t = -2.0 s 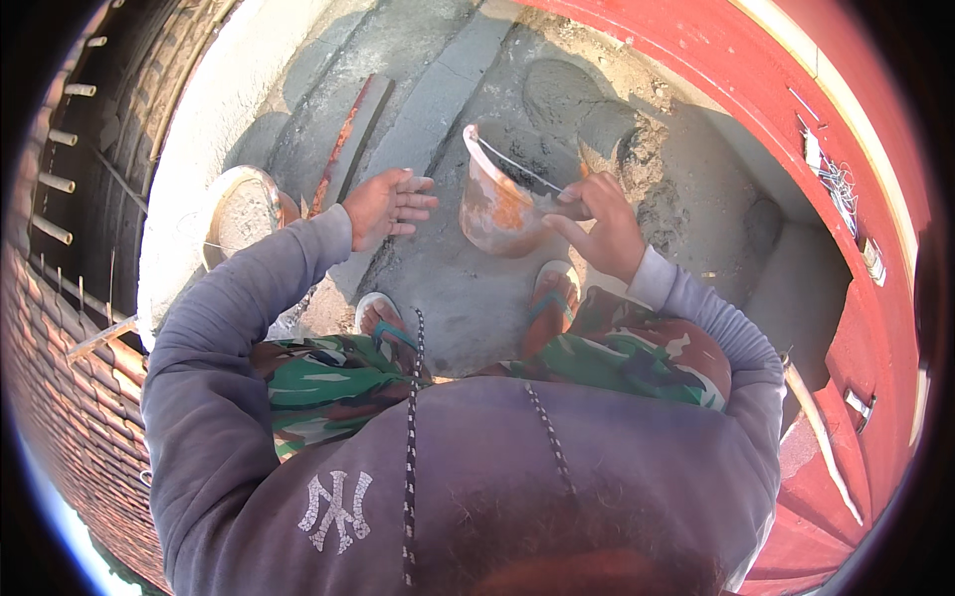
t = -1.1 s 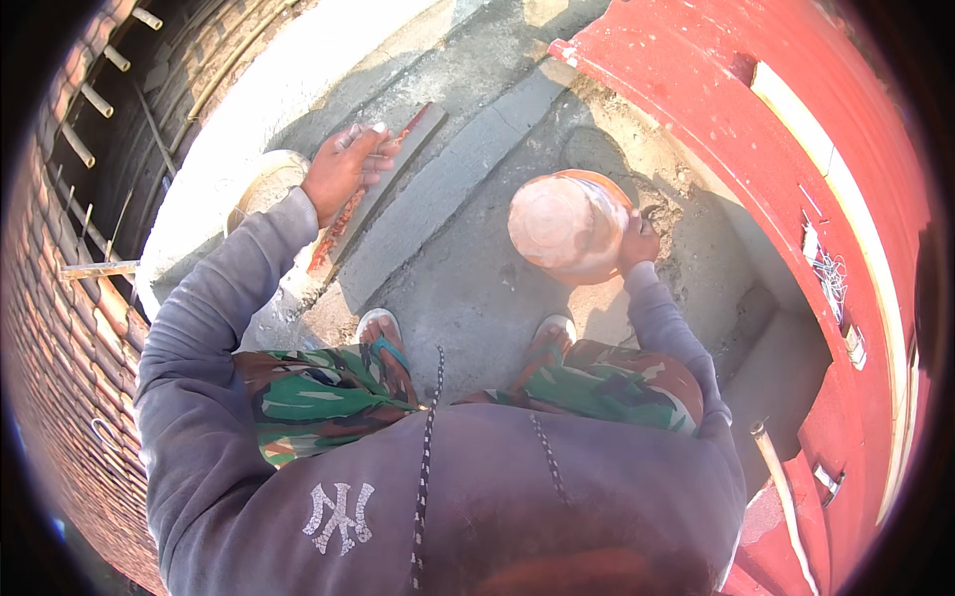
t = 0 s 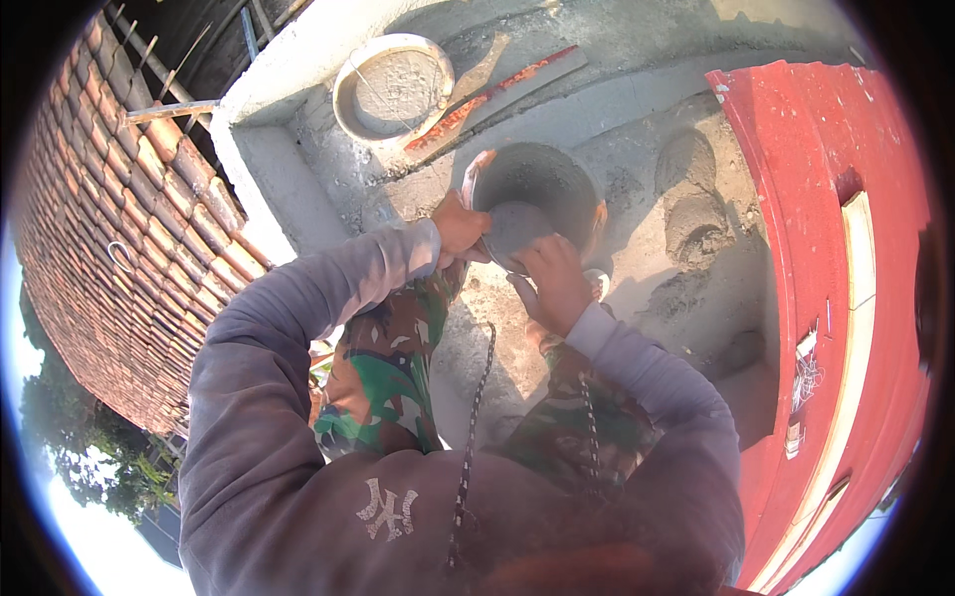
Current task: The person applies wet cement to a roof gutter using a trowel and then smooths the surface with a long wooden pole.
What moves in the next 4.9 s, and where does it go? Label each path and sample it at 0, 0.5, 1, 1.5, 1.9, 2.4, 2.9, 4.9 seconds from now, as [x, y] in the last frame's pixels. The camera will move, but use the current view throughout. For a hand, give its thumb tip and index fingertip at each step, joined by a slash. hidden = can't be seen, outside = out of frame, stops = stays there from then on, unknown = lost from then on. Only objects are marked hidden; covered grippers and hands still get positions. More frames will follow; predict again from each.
empty orange cement-stained bucket: [533, 206] [348, 228] [337, 211] stops
left hand: [488, 222]/[472, 205] [351, 270]/[364, 267] [316, 276]/[310, 279] outside outside unknown
right hand: [518, 281]/[522, 259] [601, 357]/[606, 354] [626, 480]/[626, 474] [770, 338]/[761, 336] [799, 293]/[793, 295] [864, 146]/[859, 145] [872, 179]/[865, 183] unknown

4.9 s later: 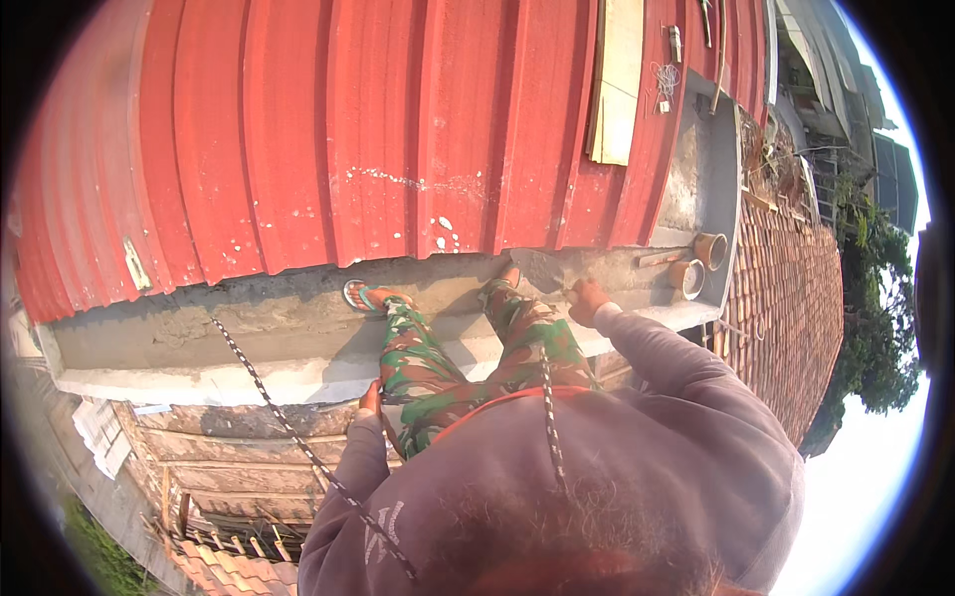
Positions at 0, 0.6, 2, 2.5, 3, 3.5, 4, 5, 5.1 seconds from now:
metal trowel with wooden handle: [552, 279] [643, 378] hidden [777, 163] [744, 139] [668, 116] [660, 115] stops
left hand: [379, 385]/[380, 381] [532, 247]/[529, 275] [683, 251]/[675, 257] [728, 238]/[723, 237] [764, 229]/[758, 230] [712, 208]/[707, 210] [690, 213]/[681, 216] [701, 215]/[693, 219] [701, 213]/[693, 217]
right hand: [572, 312]/[570, 291] [627, 389]/[621, 392] [741, 273]/[739, 271] [772, 173]/[770, 174] [745, 146]/[741, 143] [674, 115]/[668, 110] [636, 66]/[635, 62] [622, 84]/[617, 81] [623, 84]/[619, 82]

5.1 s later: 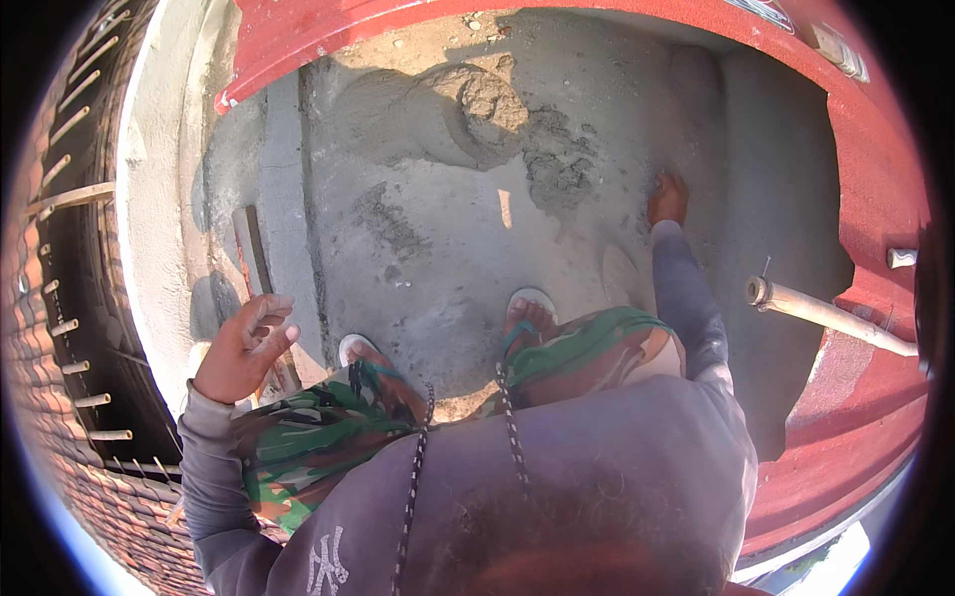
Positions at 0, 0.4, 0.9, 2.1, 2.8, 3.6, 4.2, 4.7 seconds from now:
metal trowel with wooden handle: [621, 277] [621, 277] [621, 277] [621, 277] [621, 277] [642, 245] [584, 142] [426, 119]
left hand: [294, 330]/[289, 305] [341, 307]/[342, 286] [271, 390]/[271, 375] [399, 176]/[431, 168] [101, 398]/[105, 395] [271, 283]/[252, 266] [255, 273]/[251, 268] [246, 283]/[245, 269]
right hand: [662, 187]/[663, 176] [609, 142]/[607, 139] [514, 28]/[517, 25] [410, 223]/[386, 209] [615, 235]/[620, 224] [638, 279]/[647, 276] [563, 169]/[587, 167] [435, 122]/[453, 123]

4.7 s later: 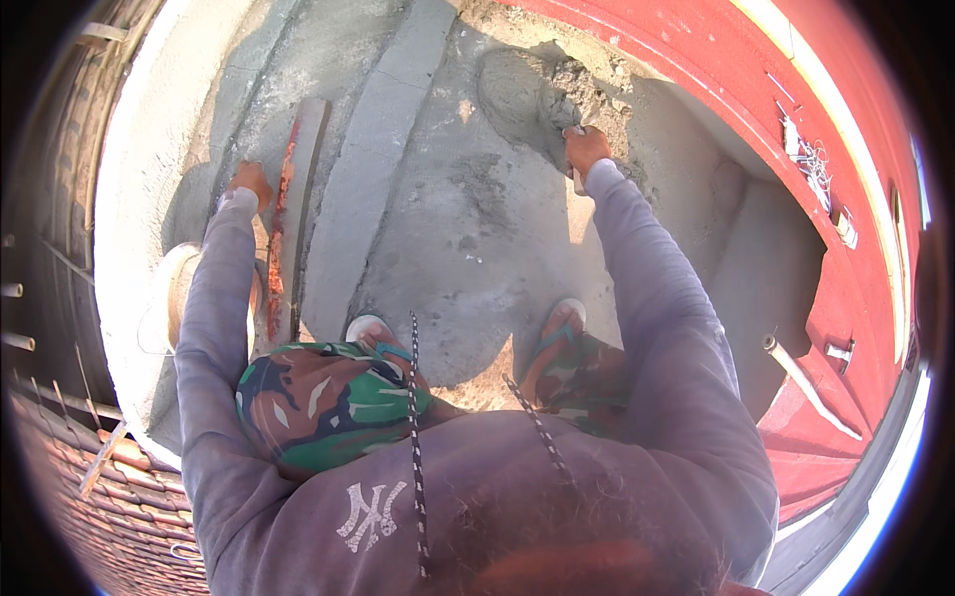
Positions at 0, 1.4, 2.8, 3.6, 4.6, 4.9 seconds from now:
metal trowel with wooden handle: [564, 124] [498, 71] [474, 51] [483, 59] [585, 117] [587, 123]
left hand: [256, 186]/[257, 169] [266, 186]/[264, 164] [272, 192]/[259, 165] [273, 197]/[254, 166] [270, 202]/[243, 165] [351, 327]/[361, 316]
right hand: [566, 130]/[571, 137] [512, 82]/[530, 85] [479, 63]/[478, 80] [484, 85]/[497, 92] [574, 136]/[582, 130] [580, 145]/[592, 144]

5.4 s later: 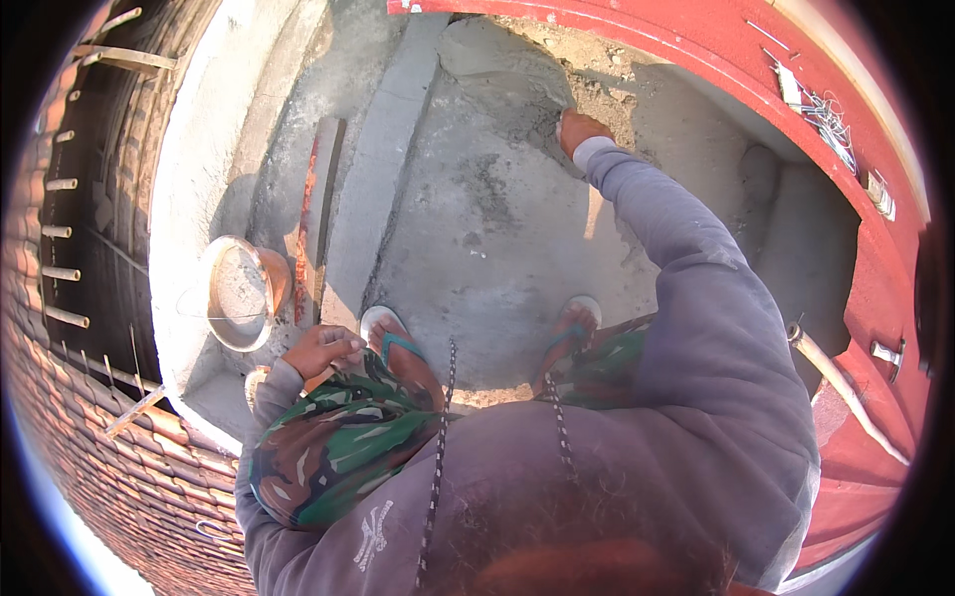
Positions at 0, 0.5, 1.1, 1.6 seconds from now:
metal trowel with wooden handle: [554, 112] [595, 138] [601, 146] [649, 152]
left hand: [352, 345]/[360, 347] [339, 367]/[345, 365] [359, 349]/[350, 333] [366, 348]/[355, 326]
right hand: [565, 126]/[572, 123] [602, 160]/[615, 156] [613, 165]/[624, 165] [650, 171]/[663, 173]

